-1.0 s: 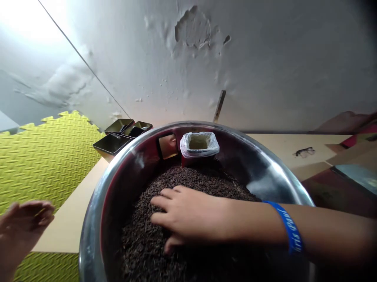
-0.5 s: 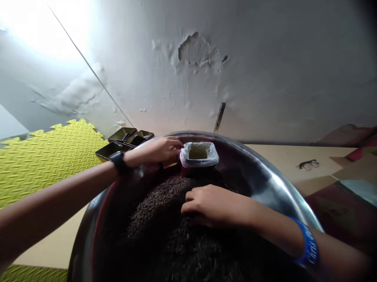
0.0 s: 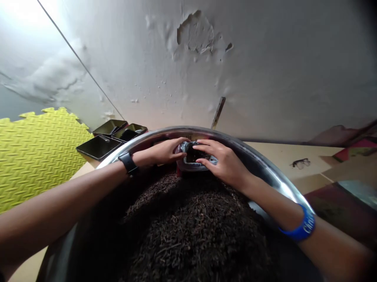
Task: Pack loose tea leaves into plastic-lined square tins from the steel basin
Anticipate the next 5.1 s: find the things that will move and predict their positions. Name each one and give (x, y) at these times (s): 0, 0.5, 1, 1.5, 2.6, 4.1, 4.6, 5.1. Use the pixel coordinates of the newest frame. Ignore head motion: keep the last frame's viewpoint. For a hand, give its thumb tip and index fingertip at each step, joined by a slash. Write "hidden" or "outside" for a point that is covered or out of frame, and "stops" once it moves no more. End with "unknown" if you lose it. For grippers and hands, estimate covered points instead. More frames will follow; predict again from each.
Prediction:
plastic-lined red square tin: (196, 159) (196, 156) (193, 158) (195, 156) (197, 167) (200, 168) stops
left hand: (186, 154)/(190, 141) (185, 153)/(189, 140) (185, 154)/(191, 140) (185, 152)/(190, 140) (189, 156)/(193, 153) (189, 156)/(193, 152) (189, 156)/(193, 151) (187, 155)/(190, 151)
right hand: (200, 158)/(194, 147) (193, 234)/(186, 225) (191, 156)/(185, 151) (185, 271)/(170, 224) (197, 169)/(192, 169) (197, 175)/(195, 176) (182, 191)/(184, 193) (184, 206)/(187, 205)

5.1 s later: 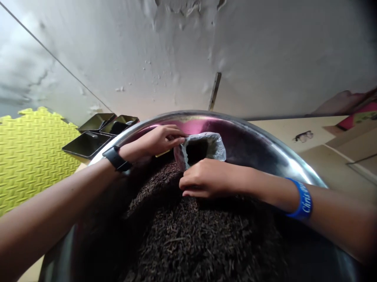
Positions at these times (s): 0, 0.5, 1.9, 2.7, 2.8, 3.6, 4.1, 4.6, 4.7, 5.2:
left hand: (184, 142)/(186, 138) (183, 140)/(186, 140) (191, 147)/(191, 144) (191, 147)/(192, 144) (191, 147)/(191, 143) (189, 144)/(189, 142) (189, 143)/(191, 144) (189, 143)/(189, 141) (190, 145)/(191, 142) (189, 144)/(193, 143)
right hand: (186, 195)/(189, 194) (178, 246)/(186, 239) (198, 143)/(194, 143) (198, 141)/(193, 143) (198, 143)/(193, 144) (197, 141)/(194, 143) (197, 140)/(194, 143) (197, 140)/(195, 142) (197, 143)/(192, 144) (196, 142)/(191, 144)

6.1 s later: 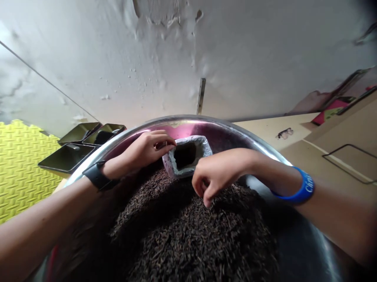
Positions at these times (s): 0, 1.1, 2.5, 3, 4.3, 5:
left hand: (175, 148)/(176, 146) (174, 147)/(175, 146) (174, 147)/(175, 146) (174, 147)/(174, 146) (207, 216)/(216, 207) (187, 163)/(195, 161)
right hand: (205, 208)/(205, 199) (196, 230)/(182, 212) outside/(185, 262) (179, 157)/(179, 152) (196, 148)/(190, 152) (186, 142)/(187, 143)

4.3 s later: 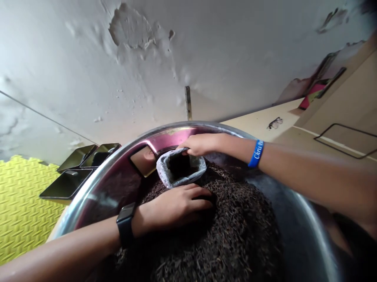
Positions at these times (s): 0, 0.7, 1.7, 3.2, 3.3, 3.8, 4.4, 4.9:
left hand: (205, 218)/(214, 208) (180, 170)/(189, 167) (207, 230)/(214, 212) (187, 183)/(186, 185) (187, 182)/(187, 184) (189, 182)/(190, 183) unknown
right hand: (188, 154)/(184, 159) (178, 150)/(180, 151) (179, 153)/(178, 152) (179, 159)/(177, 156) stops

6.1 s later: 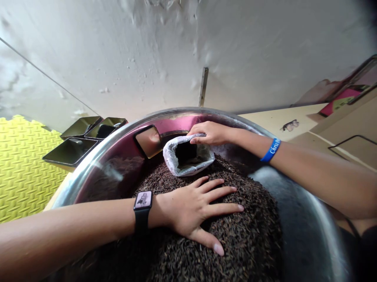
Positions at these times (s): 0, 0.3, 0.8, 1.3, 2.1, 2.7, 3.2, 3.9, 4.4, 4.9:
plastic-lined red square tin: (188, 156) (188, 156) (188, 156) (189, 155) (188, 155) (188, 155) (188, 156) (179, 142) stops
handful of dark tea leaves: hidden hidden hidden hidden hidden hidden hidden (211, 203) (210, 191) (202, 125)
right hand: (190, 142)/(188, 142) (189, 143)/(188, 141) (190, 142)/(188, 141) (189, 143)/(188, 141) (190, 143)/(189, 142) (190, 143)/(188, 141) (190, 143)/(188, 142) (202, 135)/(194, 132) (199, 133)/(192, 135) (199, 130)/(194, 128)

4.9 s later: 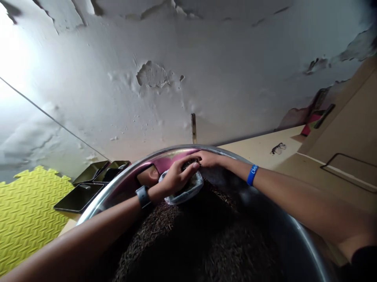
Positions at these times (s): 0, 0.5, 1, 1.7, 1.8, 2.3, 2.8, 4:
handful of dark tea leaves: (188, 165) (175, 153) (173, 157) (173, 158) (174, 158) hidden hidden hidden
left hand: (198, 164)/(201, 160) (174, 145)/(179, 150) (173, 147)/(179, 151) (174, 148)/(179, 151) (173, 148)/(179, 151) (173, 148)/(178, 152) stops
right hand: (190, 167)/(186, 165) (187, 164)/(185, 166) (187, 159)/(179, 146) (182, 165)/(174, 149) (182, 165)/(175, 149) (182, 166)/(174, 150) (182, 167)/(174, 152) (182, 170)/(173, 159)

